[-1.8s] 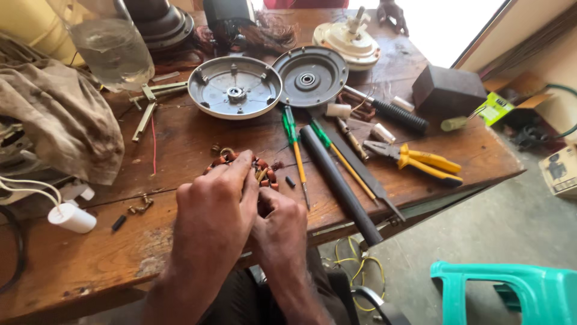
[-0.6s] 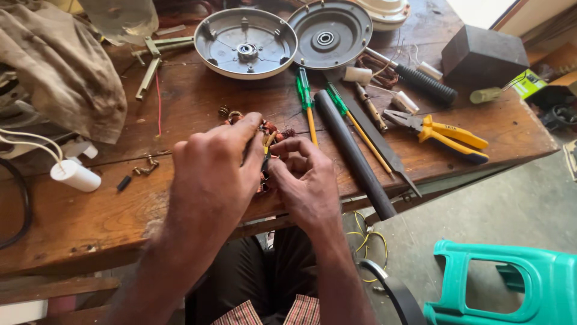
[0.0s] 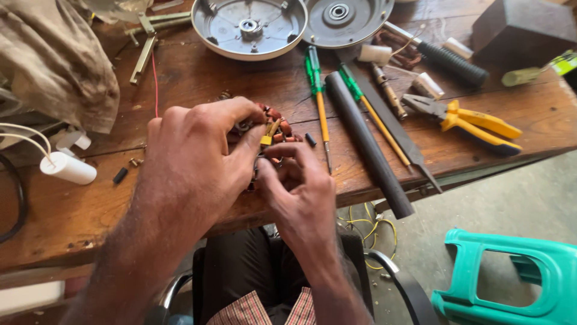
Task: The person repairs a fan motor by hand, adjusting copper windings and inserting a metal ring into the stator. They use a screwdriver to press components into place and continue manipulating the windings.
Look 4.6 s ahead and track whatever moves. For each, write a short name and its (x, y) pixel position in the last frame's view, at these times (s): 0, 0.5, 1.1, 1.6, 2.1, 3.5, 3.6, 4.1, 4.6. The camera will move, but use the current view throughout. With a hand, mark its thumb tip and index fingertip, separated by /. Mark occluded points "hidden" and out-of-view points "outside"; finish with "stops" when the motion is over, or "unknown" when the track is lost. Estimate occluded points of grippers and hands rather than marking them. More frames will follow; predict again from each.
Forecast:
copper-wound fan stator: (258, 144) (252, 146) (250, 144) (245, 147) (252, 147) (264, 129) (264, 132) (266, 129) (265, 140)
left hand: (260, 129)/(257, 116) (257, 136)/(257, 122) (253, 137)/(249, 125) (260, 145)/(251, 118) (261, 134)/(257, 117) (273, 125)/(265, 118) (273, 132)/(266, 127) (276, 125)/(268, 125) (274, 122)/(265, 116)
right hand: (261, 163)/(266, 154) (270, 167)/(272, 158) (262, 162)/(268, 146) (261, 132)/(263, 119) (258, 127)/(264, 110) (257, 153)/(263, 145) (259, 160)/(263, 152) (260, 147)/(271, 142) (283, 150)/(283, 139)

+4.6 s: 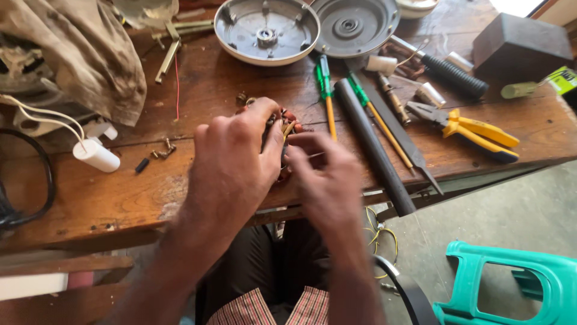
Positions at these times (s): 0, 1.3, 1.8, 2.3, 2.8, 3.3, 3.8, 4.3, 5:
left hand: (286, 122)/(277, 116) (314, 132)/(308, 100) (312, 138)/(303, 104) (308, 120)/(303, 104) (270, 168)/(264, 154) (274, 159)/(265, 148) (271, 163)/(261, 151) (260, 157)/(258, 150) (263, 156)/(269, 151)
right hand: (292, 149)/(292, 140) (307, 165)/(307, 145) (296, 186)/(293, 164) (286, 181)/(287, 154) (299, 183)/(290, 160) (298, 157)/(290, 140) (286, 157)/(280, 144) (283, 161)/(279, 146) (287, 170)/(282, 146)

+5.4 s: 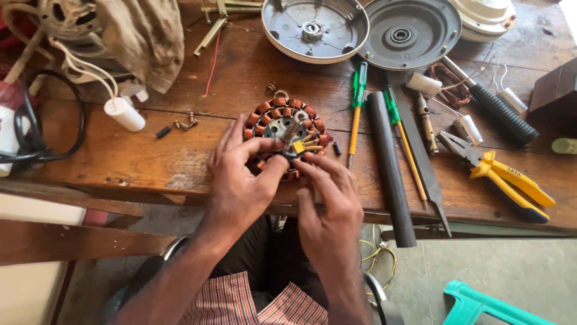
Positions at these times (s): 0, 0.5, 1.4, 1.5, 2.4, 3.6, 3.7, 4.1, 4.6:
large green-handled yellow screwdriver: (357, 113) (357, 113) (439, 181) (419, 207) (323, 232) (332, 250) (333, 251) (333, 249) (339, 237)
left hand: (283, 161)/(277, 147) (279, 166)/(268, 153) (287, 168)/(276, 154) (290, 168)/(276, 152) (293, 171)/(275, 153) (298, 156)/(300, 105) (308, 150)/(311, 123) (286, 141)/(296, 121) (287, 137)/(279, 127)
right hand: (305, 185)/(301, 157) (357, 138)/(373, 115) (375, 179)/(406, 175) (355, 188)/(387, 187) (300, 198)/(326, 201) (309, 207)/(320, 203) (308, 209)/(318, 205) (302, 204)/(312, 200) (300, 198)/(316, 189)

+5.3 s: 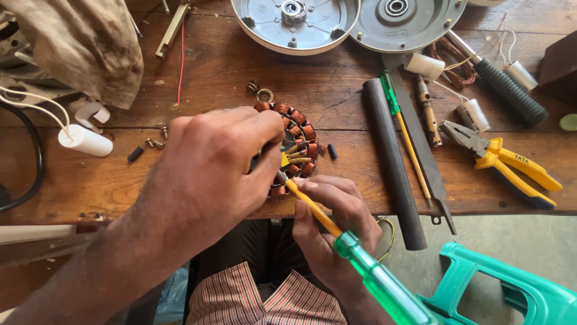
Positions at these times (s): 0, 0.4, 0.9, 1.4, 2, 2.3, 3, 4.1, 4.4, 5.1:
large green-handled yellow screwdriver: (347, 244) (362, 217) (274, 272) (275, 270) (367, 158) (379, 154) (370, 232) (285, 268) (286, 267) (302, 266)
black pipe: (394, 162) (394, 162) (394, 162) (394, 162) (382, 97) (380, 97) (403, 155) stops
left hand: (284, 148)/(271, 142) (297, 143)/(283, 143) (295, 141)/(278, 133) (289, 137)/(278, 134) (290, 144)/(281, 131) (288, 138)/(277, 126) (288, 139)/(276, 132) (288, 143)/(277, 142) (283, 142)/(276, 142) (273, 164)/(285, 156)
right hand: (296, 202)/(313, 185) (306, 186)/(321, 167) (276, 242)/(259, 215) (272, 232)/(260, 218) (377, 157)/(366, 149) (379, 139)/(375, 132) (326, 202)/(349, 197) (269, 217)/(277, 220) (269, 222)/(275, 226) (284, 223)/(298, 238)

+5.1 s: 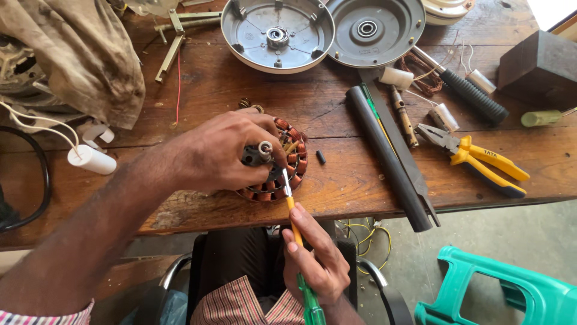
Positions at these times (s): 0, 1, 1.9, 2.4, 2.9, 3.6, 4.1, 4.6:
large green-handled yellow screwdriver: (301, 262) (337, 134) stops
left hand: (267, 173)/(279, 165) (263, 169)/(260, 158) (277, 188)/(273, 170) (280, 187)/(278, 170) (282, 183)/(277, 170) (280, 180)/(279, 165) (279, 179)/(276, 161) (281, 184)/(278, 167)
right hand: (282, 228)/(296, 240) (326, 163)/(334, 154) (284, 168)/(291, 162) (295, 175)/(299, 165) (293, 182)/(293, 163) (296, 155)/(301, 147) (296, 174)/(293, 157) (293, 165)/(297, 167)

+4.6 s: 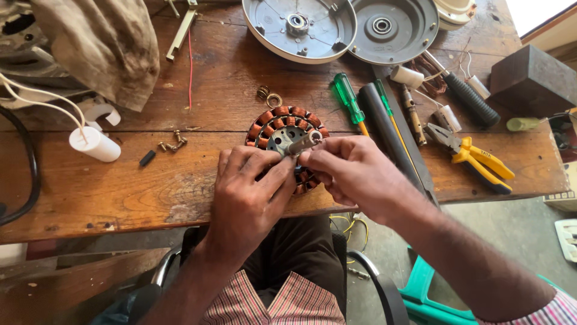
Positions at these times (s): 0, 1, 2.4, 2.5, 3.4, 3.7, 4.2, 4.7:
left hand: (292, 177)/(292, 160) (279, 178)/(277, 163) (283, 175)/(284, 157) (284, 174)/(284, 156) (284, 174)/(284, 157) (285, 174)/(284, 156) (282, 174)/(282, 157) (328, 148)/(319, 123)
right hand: (306, 158)/(307, 160) (306, 191)/(297, 161) (314, 182)/(300, 153) (303, 176)/(298, 155) (304, 174)/(304, 158) (314, 181)/(303, 157) (298, 166)/(300, 153) (292, 178)/(313, 150)

